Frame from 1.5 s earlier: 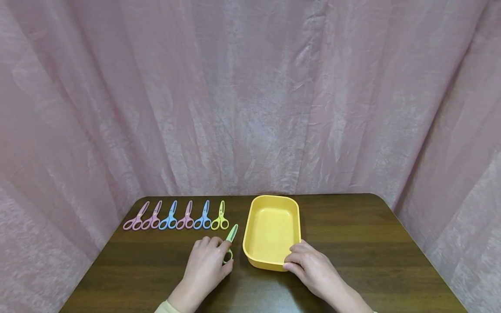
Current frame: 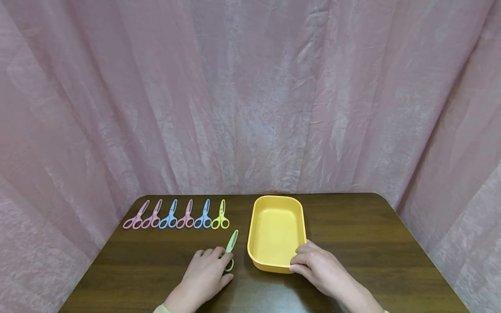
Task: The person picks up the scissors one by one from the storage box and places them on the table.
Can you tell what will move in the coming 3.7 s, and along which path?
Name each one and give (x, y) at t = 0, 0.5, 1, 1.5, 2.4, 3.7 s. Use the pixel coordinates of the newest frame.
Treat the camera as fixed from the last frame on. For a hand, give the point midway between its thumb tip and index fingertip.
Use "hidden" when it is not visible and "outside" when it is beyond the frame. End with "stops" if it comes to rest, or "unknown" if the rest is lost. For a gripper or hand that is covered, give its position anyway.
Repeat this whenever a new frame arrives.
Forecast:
green scissors: (229, 250) (229, 251) (230, 250) (232, 242) (237, 229) (239, 213)
left hand: (229, 266) (231, 275) (232, 272) (235, 264) (242, 249) (245, 229)

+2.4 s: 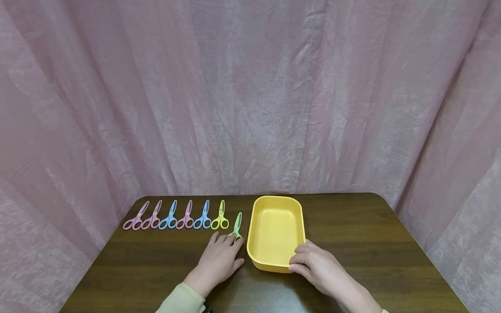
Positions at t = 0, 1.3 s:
green scissors: (236, 230) (238, 214)
left hand: (241, 249) (245, 229)

